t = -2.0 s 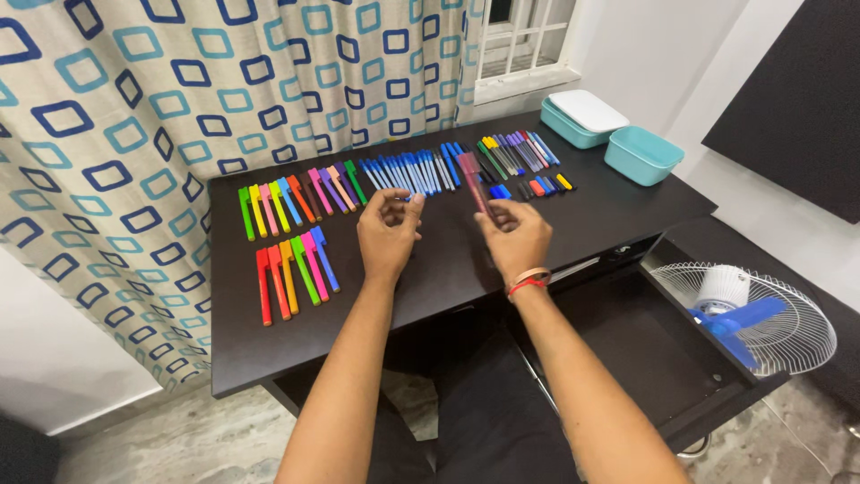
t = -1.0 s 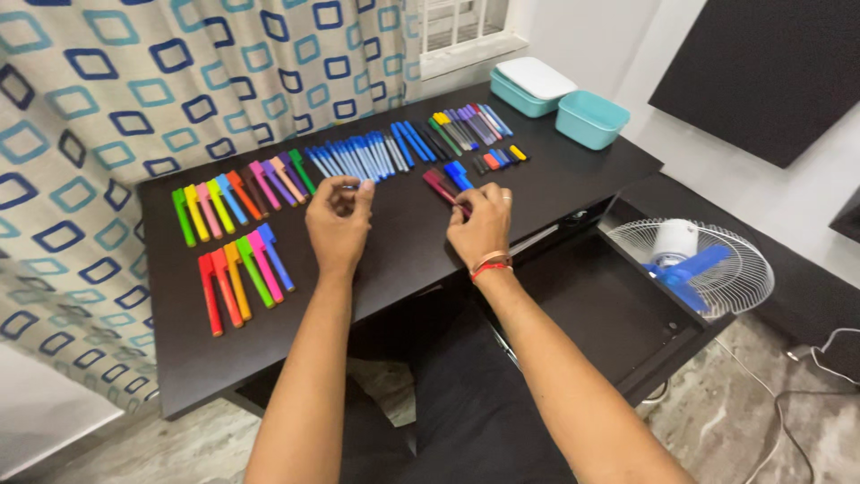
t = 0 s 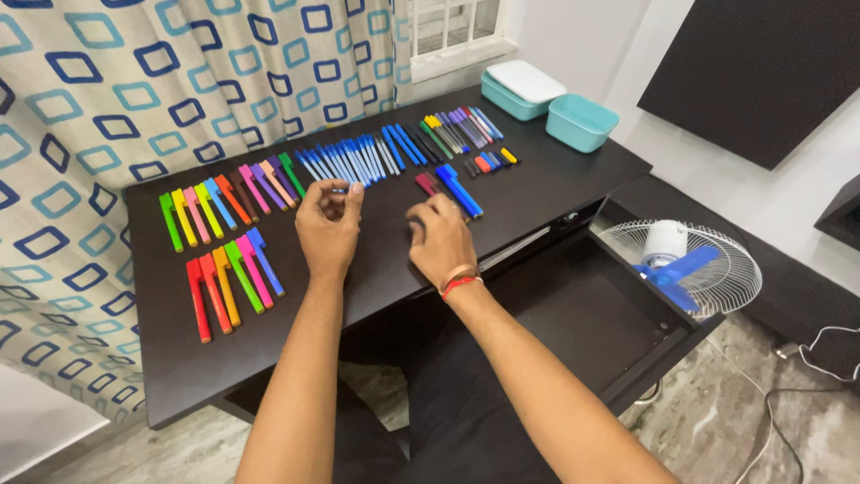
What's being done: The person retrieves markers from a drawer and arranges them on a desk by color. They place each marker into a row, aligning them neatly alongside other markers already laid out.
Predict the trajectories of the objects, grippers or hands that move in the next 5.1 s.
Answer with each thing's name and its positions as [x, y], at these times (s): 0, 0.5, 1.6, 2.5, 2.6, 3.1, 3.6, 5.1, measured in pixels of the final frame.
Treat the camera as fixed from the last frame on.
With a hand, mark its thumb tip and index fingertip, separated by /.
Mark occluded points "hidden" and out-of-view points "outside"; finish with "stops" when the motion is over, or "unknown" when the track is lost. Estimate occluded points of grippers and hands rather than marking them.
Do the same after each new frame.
blue marker: [266, 262] [266, 262] [266, 262] [266, 262] [273, 259] [276, 258] [299, 241] [378, 204]
left hand: [357, 186]/[348, 188] [357, 185]/[347, 189] [242, 207]/[239, 209] [271, 251]/[252, 246] [273, 251]/[250, 243] [266, 249]/[250, 243] [297, 234]/[280, 242] [262, 241]/[245, 227]
right hand: [413, 227]/[411, 219] [379, 229]/[379, 226] [377, 229]/[379, 227] [376, 228]/[377, 226] [376, 228]/[377, 225] [377, 228]/[377, 226] [378, 229]/[378, 227] [379, 217]/[383, 209]

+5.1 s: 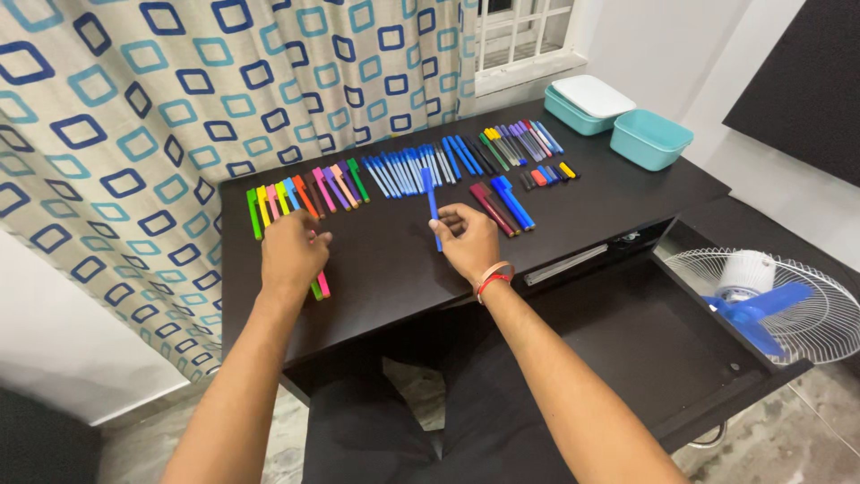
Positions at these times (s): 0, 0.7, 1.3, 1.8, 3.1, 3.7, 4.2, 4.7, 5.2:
pink marker: [320, 272] [323, 264] [370, 220] [393, 186] [405, 198] [419, 209] [423, 214] [421, 211] [415, 207]
left hand: [327, 236]/[315, 222] [322, 252]/[307, 246] [367, 205]/[370, 207] [398, 177]/[388, 169] [407, 190]/[405, 186] [425, 203]/[422, 201] [429, 208]/[427, 204] [424, 203]/[421, 200] [419, 200]/[413, 198]

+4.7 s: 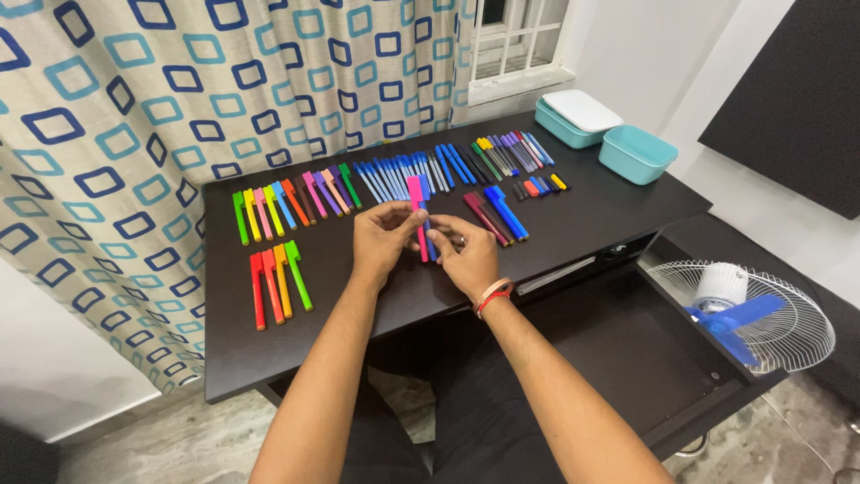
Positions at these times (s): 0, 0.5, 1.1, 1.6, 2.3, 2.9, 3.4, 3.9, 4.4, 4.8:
blue marker: [429, 219] [422, 214] [422, 214] [443, 199] [477, 222] [482, 220] [487, 218] stops
pink marker: [421, 221] [415, 216] [412, 214] [435, 198] [471, 224] [476, 223] [478, 219] stops
left hand: [424, 212]/[420, 209] [418, 209]/[411, 207] [417, 207]/[406, 208] [409, 199]/[393, 194] [411, 199]/[399, 198] [412, 200]/[400, 199] [412, 200]/[401, 201] [410, 200]/[400, 201] [410, 201]/[400, 204] [414, 208]/[407, 209]
right hand: [429, 233]/[430, 218] [426, 235]/[429, 219] [420, 241]/[430, 222] [443, 224]/[453, 215] [480, 237]/[484, 230] [478, 237]/[489, 230] [484, 235]/[491, 226] [473, 236]/[479, 226] [418, 246]/[420, 237] [418, 240]/[423, 235]

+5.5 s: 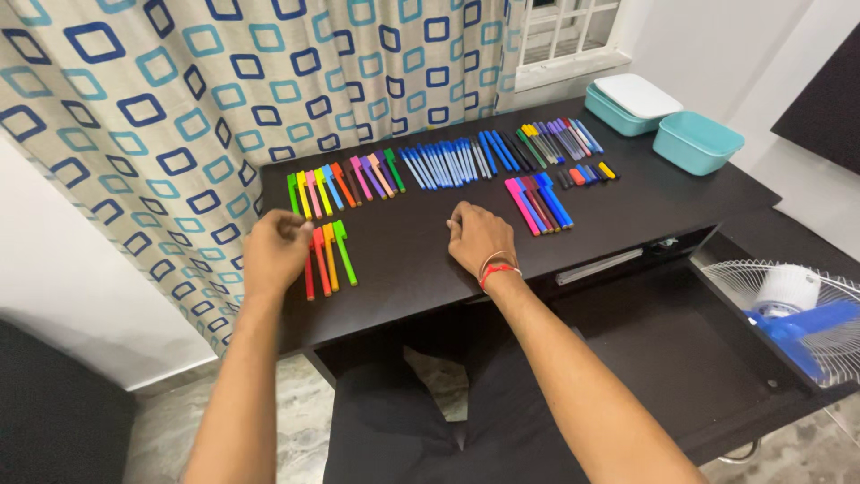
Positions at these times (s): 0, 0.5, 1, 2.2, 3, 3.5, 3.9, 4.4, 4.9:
red marker: [309, 272] [304, 263] [290, 264] [439, 214] [453, 221] [461, 218] stops
light green marker: [345, 253] [345, 253] [345, 253] [345, 253] [345, 253] [345, 253] [345, 253] [345, 251] [363, 219]
left hand: [309, 224]/[299, 222] [307, 257]/[291, 249] [291, 259]/[280, 266] [437, 209]/[431, 213] [454, 217]/[447, 215] [454, 218]/[438, 216] [434, 223]/[425, 223] [349, 233]/[337, 224] [365, 220]/[358, 205]
right hand: [451, 223]/[458, 223] [451, 223]/[458, 224] [451, 224]/[458, 224] [457, 209]/[460, 213] [455, 203]/[455, 208] [460, 203]/[461, 205] stops

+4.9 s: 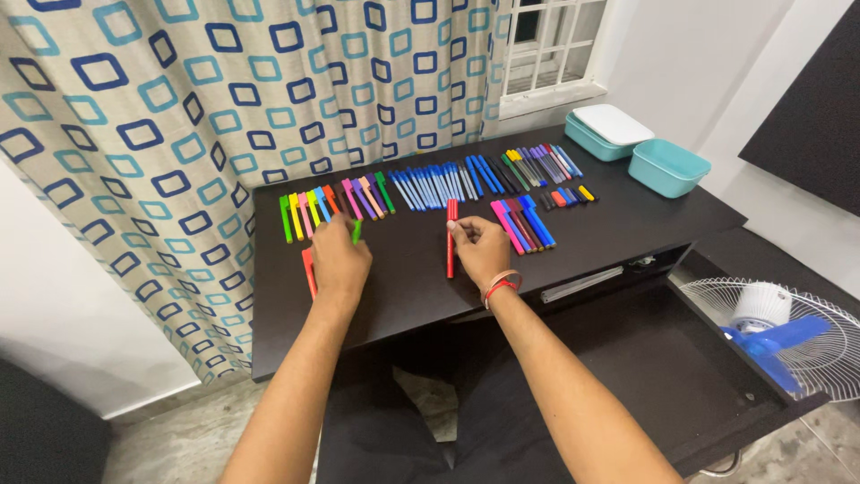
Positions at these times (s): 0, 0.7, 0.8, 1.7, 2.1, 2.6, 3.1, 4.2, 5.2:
red marker: [450, 238] [456, 234] [456, 234] [440, 246] [441, 243] [443, 242] [444, 244] [422, 226] [499, 224]
light green marker: [355, 239] [425, 221] [424, 226] [421, 230] [430, 237] [434, 241] [436, 245] [413, 225] [491, 229]
left hand: [356, 241]/[350, 226] [423, 206]/[414, 195] [421, 209]/[413, 200] [412, 209]/[416, 208] [421, 213]/[426, 217] [430, 219]/[423, 205] [431, 223]/[428, 202] [397, 206]/[370, 195] [404, 211]/[390, 209]
right hand: [449, 223]/[451, 226] [457, 221]/[457, 220] [456, 223]/[456, 219] [433, 237]/[434, 231] [436, 235]/[436, 226] [437, 234]/[435, 225] [438, 235]/[436, 226] [434, 245]/[433, 228] [498, 247]/[501, 240]

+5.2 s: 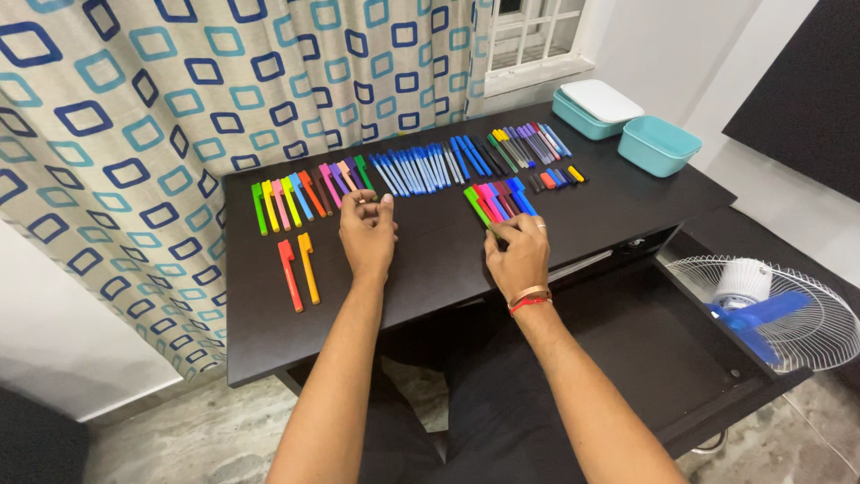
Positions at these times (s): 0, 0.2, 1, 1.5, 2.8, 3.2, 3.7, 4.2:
coral orange marker: [290, 276] [290, 276] [290, 276] [290, 276] [273, 266] [257, 260] [332, 231] [392, 223]
left hand: [389, 197]/[374, 195] [388, 197]/[375, 196] [389, 199]/[376, 197] [395, 206]/[391, 208] [269, 260]/[254, 255] [255, 250]/[241, 257] [327, 213]/[317, 219] [391, 207]/[375, 208]
right hand: [489, 233]/[491, 226] [486, 235]/[490, 226] [420, 250]/[417, 244] [396, 240]/[403, 236] [397, 240]/[397, 239] [396, 241]/[397, 241] [393, 237]/[397, 235] [394, 227]/[395, 223]

